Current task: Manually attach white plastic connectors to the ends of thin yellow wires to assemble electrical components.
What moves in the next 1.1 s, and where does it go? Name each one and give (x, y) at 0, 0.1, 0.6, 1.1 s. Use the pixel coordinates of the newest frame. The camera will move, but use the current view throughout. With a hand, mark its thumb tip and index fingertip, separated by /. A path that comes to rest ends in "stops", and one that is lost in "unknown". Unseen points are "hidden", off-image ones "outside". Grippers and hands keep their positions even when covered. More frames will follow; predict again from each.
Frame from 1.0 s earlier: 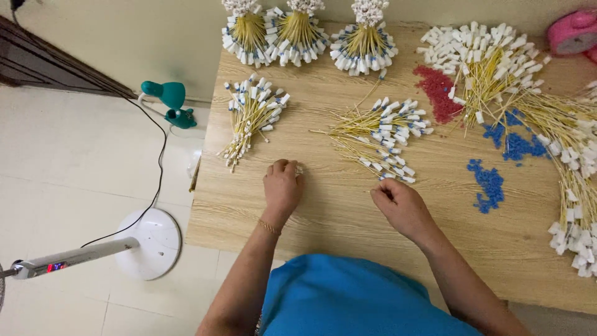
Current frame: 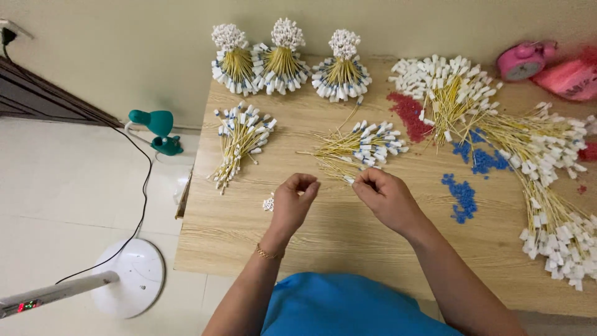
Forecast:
small white plastic connector: (301, 192) (323, 179) (342, 187) (345, 186)
left hand: (317, 185)/(315, 182) (324, 183)/(324, 173) (335, 188)/(339, 180) (335, 188)/(340, 180)

